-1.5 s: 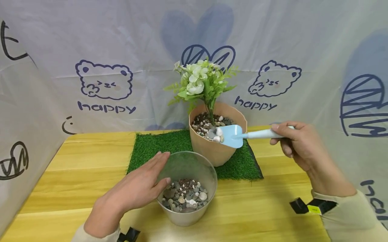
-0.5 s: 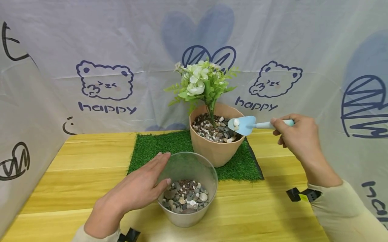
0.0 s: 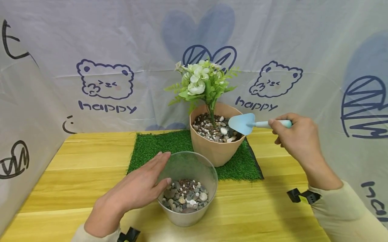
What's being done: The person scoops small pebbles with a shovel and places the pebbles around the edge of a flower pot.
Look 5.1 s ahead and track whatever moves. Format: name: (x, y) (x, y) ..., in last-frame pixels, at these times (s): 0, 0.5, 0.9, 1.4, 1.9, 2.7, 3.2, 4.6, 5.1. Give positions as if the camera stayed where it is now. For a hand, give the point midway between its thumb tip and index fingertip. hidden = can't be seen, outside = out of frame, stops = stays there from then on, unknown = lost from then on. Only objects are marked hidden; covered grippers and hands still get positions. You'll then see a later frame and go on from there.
light blue toy shovel: (255, 124) (255, 123) (233, 138) (198, 171) (191, 174) (186, 179) (183, 187) (185, 194) (188, 192)
right hand: (267, 121) (268, 121) (252, 135) (209, 166) (199, 172) (193, 175) (192, 174) (195, 181) (201, 179)

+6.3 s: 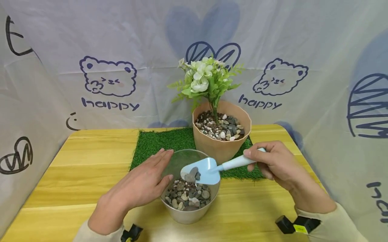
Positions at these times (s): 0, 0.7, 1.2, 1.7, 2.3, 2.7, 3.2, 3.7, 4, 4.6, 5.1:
light blue toy shovel: (219, 168) (266, 122) (269, 122) (268, 122) (213, 160) (196, 174) (199, 181) (193, 182) (184, 187) stops
scoop of gray pebbles: (192, 175) (243, 120) (246, 124) hidden hidden hidden hidden hidden hidden hidden hidden
right hand: (240, 154) (281, 118) (283, 119) (282, 121) (226, 154) (207, 171) (205, 171) (198, 177) (193, 180) (193, 179) (194, 182)

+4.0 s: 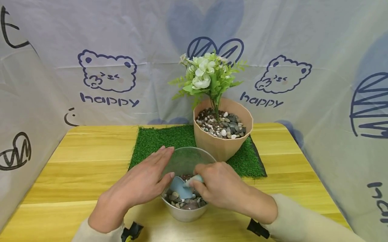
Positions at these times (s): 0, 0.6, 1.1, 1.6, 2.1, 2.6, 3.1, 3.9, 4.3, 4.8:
light blue toy shovel: (185, 186) (186, 185) (186, 188) (188, 194) (191, 195) (191, 191) (199, 190) (206, 187) (230, 155) (259, 121)
scoop of dark gray and cream pebbles: hidden hidden hidden (172, 198) (172, 198) (171, 196) (173, 195) (179, 192) (201, 154) (234, 123)
right hand: (194, 179) (194, 177) (195, 180) (198, 188) (199, 185) (201, 181) (219, 176) (227, 171) (253, 145) (277, 114)

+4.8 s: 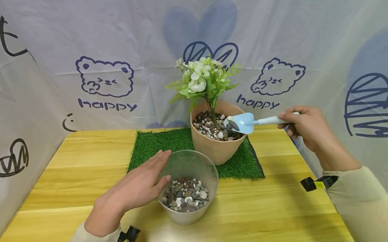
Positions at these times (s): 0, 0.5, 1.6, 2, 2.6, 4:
light blue toy shovel: (255, 122) (258, 119) (200, 172) (193, 174) (187, 180) (181, 190)
right hand: (272, 115) (273, 111) (210, 167) (203, 175) (194, 179) (188, 178)

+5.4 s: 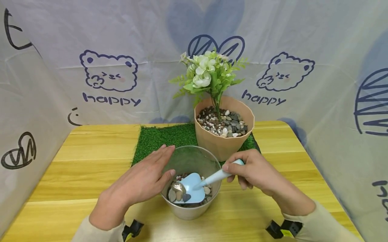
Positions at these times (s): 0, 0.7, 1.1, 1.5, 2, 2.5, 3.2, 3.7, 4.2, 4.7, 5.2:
light blue toy shovel: (202, 184) (235, 145) (257, 115) (252, 111) (257, 111) (261, 112) (210, 161) (195, 168) (190, 170) (188, 172) (188, 169)
scoop of tan and gray pebbles: (178, 192) (207, 145) (234, 112) (230, 113) hidden hidden hidden hidden hidden hidden hidden
right hand: (221, 167) (257, 136) (270, 110) (260, 103) (267, 104) (272, 107) (222, 152) (206, 164) (197, 168) stops

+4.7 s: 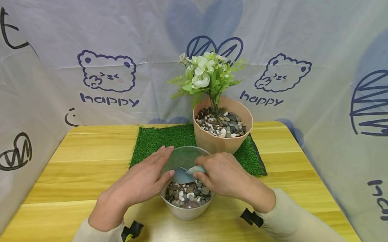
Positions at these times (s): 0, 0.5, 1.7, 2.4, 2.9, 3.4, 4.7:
light blue toy shovel: (187, 173) (187, 169) (187, 175) (191, 183) (192, 185) (194, 185) (197, 188)
scoop of white and beige pebbles: hidden hidden hidden (184, 197) (183, 198) (183, 198) (174, 199)
right hand: (196, 171) (196, 168) (196, 172) (197, 174) (201, 176) (203, 176) (211, 174)

